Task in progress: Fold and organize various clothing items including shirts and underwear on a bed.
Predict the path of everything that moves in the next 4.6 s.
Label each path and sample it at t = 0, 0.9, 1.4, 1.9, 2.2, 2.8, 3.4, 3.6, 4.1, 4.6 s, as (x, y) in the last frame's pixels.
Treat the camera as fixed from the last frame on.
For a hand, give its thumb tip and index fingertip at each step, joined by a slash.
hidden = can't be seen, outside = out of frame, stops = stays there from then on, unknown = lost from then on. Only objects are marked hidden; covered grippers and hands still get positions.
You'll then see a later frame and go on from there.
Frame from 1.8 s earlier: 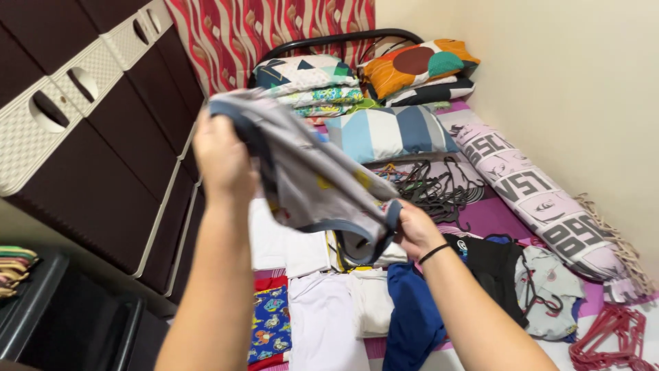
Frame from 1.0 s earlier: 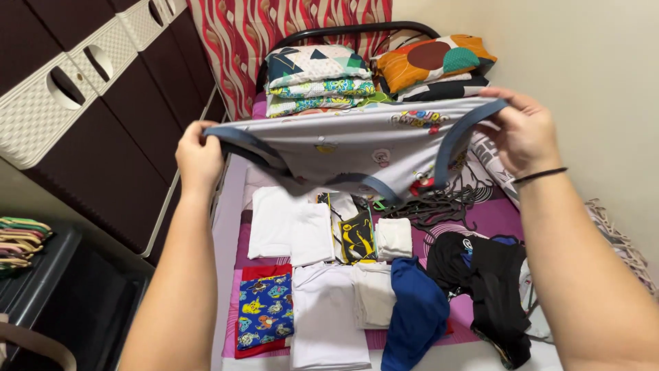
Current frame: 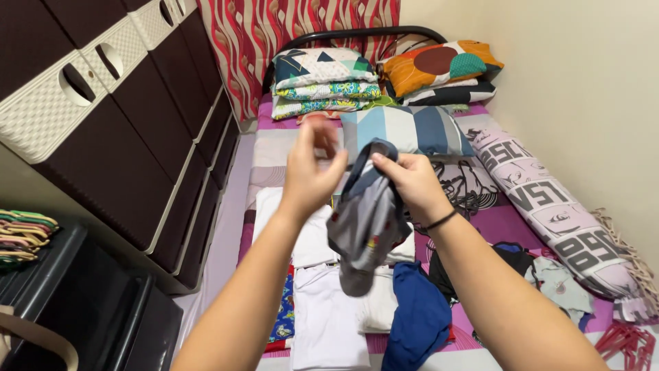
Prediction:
gray cartoon-print tank top: (368, 218) (398, 220) (366, 227) (364, 158) (375, 153) (381, 131) (372, 205) (376, 211) (370, 228) (355, 207)
left hand: (347, 159)/(341, 138) (347, 207)/(333, 193) (324, 155)/(327, 149) (223, 119)/(231, 108) (222, 106)/(233, 99) (214, 100)/(214, 84) (300, 156)/(303, 148) (375, 182)/(371, 166) (362, 182)/(369, 176) (281, 178)/(288, 169)
right hand: (376, 160)/(370, 169) (407, 168)/(401, 181) (422, 176)/(413, 168) (518, 132)/(506, 130) (539, 108)/(534, 86) (565, 78)/(578, 57) (448, 162)/(451, 142) (383, 172)/(386, 153) (402, 201)/(394, 186) (397, 185)/(401, 178)

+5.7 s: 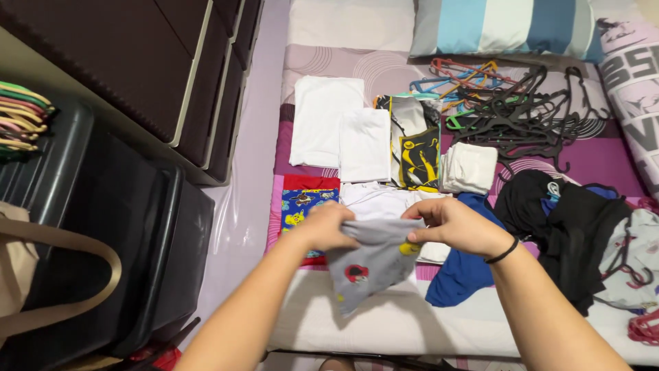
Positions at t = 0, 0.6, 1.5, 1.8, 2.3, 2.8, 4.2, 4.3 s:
gray cartoon-print tank top: (371, 258) (343, 190) (357, 228) (321, 203) (307, 214) (298, 220) stops
blue tank top with black trim: (463, 263) (463, 263) (463, 263) (463, 263) (463, 263) (463, 263) (572, 201) (564, 214)
left hand: (355, 248)/(355, 220) (319, 213)/(316, 201) (319, 247)/(321, 240) (287, 188)/(288, 169) (278, 250)/(284, 241) (319, 216)/(315, 214) (581, 174)/(585, 176) (592, 177)/(595, 174)
right hand: (409, 238)/(402, 229) (369, 198)/(363, 197) (406, 228)/(399, 224) (363, 194)/(358, 190) (339, 245)/(335, 241) (396, 228)/(399, 219) (602, 257)/(642, 211) (600, 263)/(657, 210)

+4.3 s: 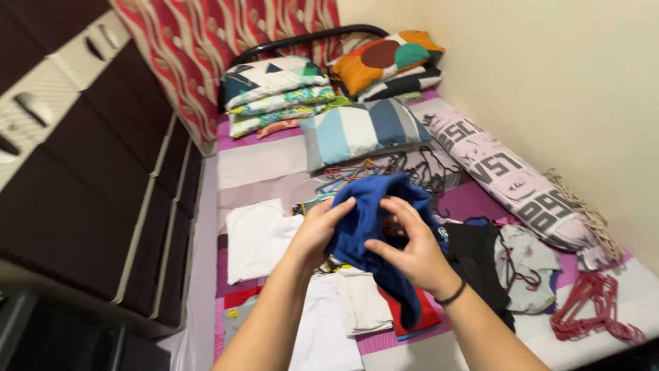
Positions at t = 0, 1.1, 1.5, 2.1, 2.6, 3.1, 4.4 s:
blue tank top with black trim: (376, 227) (336, 294) (335, 240) (347, 241) (317, 258) (339, 218) (373, 212)
left hand: (350, 200)/(362, 199) (333, 243)/(324, 240) (267, 230)/(276, 233) (330, 198)/(351, 209) (272, 200)/(293, 202) (247, 248)/(228, 236) (242, 203)/(241, 194)
right hand: (373, 242)/(380, 205) (343, 208)/(334, 221) (398, 206)/(384, 205) (328, 240)/(313, 234) (331, 238)/(315, 243) (390, 177)/(371, 173) (429, 110)/(399, 103)

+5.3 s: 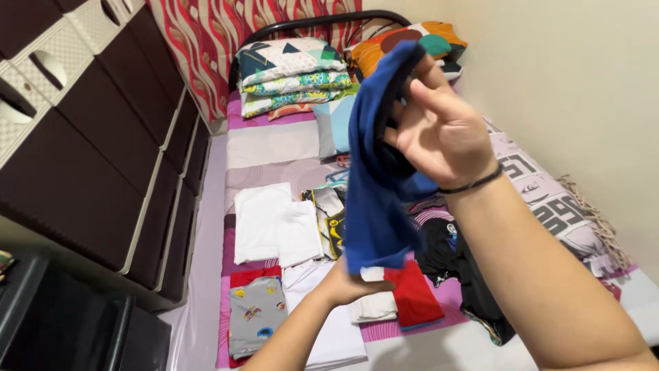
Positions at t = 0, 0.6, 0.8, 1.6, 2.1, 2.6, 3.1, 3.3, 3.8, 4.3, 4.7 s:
blue tank top with black trim: (381, 170) (365, 258) (336, 272) (366, 196) (358, 194) (359, 128) (352, 230) (358, 229) (352, 198) (348, 287) (343, 301)
left hand: (386, 281)/(379, 245) (335, 198)/(348, 201) (357, 216)/(368, 218) (240, 179)/(241, 176) (253, 160)/(256, 151) (236, 87)/(243, 76) (250, 183)/(256, 175) (256, 168)/(265, 163) (253, 182)/(256, 176) (285, 324)/(288, 320) (297, 298)/(293, 299)
right hand: (422, 87)/(411, 49) (403, 188)/(410, 194) (368, 200)/(365, 212) (466, 140)/(463, 132) (474, 126)/(463, 121) (491, 68)/(474, 60) (462, 171)/(446, 162) (463, 155)/(450, 148) (446, 182)/(442, 176) (416, 314)/(413, 312) (384, 289)/(384, 281)

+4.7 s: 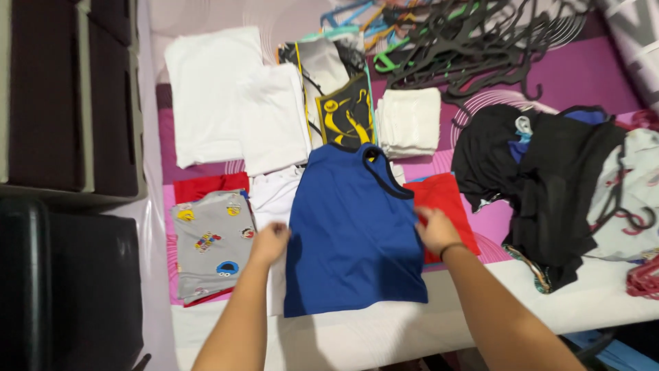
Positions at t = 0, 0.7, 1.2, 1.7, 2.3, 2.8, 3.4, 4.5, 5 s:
blue tank top with black trim: (353, 237) (353, 242) (357, 243) (376, 265) (348, 180) (330, 225) (319, 225) (280, 231) (238, 234)
left hand: (289, 231)/(283, 228) (304, 204)/(293, 200) (282, 226)/(277, 224) (241, 276)/(241, 274) (204, 168)/(196, 153) (254, 268)/(261, 265) (264, 265)/(260, 258) (269, 259)/(291, 272) (215, 248)/(229, 233)
right hand: (417, 227)/(416, 213) (415, 207)/(423, 206) (436, 211)/(438, 209) (524, 248)/(523, 243) (493, 147)/(497, 128) (415, 241)/(419, 230) (378, 233)/(384, 235) (300, 257)/(297, 253) (292, 210)/(276, 208)

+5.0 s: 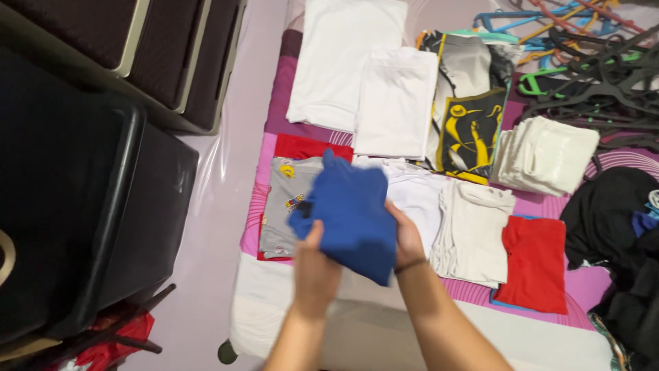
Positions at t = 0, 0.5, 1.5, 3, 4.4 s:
blue tank top with black trim: (348, 216) (310, 206) (355, 183) hidden hidden
black shorts: (636, 289) outside outside outside (509, 261)
left hand: (315, 223)/(325, 210) (282, 249)/(275, 251) (472, 238)/(467, 221) outside (547, 123)/(526, 115)
right hand: (390, 202)/(368, 194) (339, 225)/(352, 206) (636, 291)/outside outside (644, 307)/(646, 311)

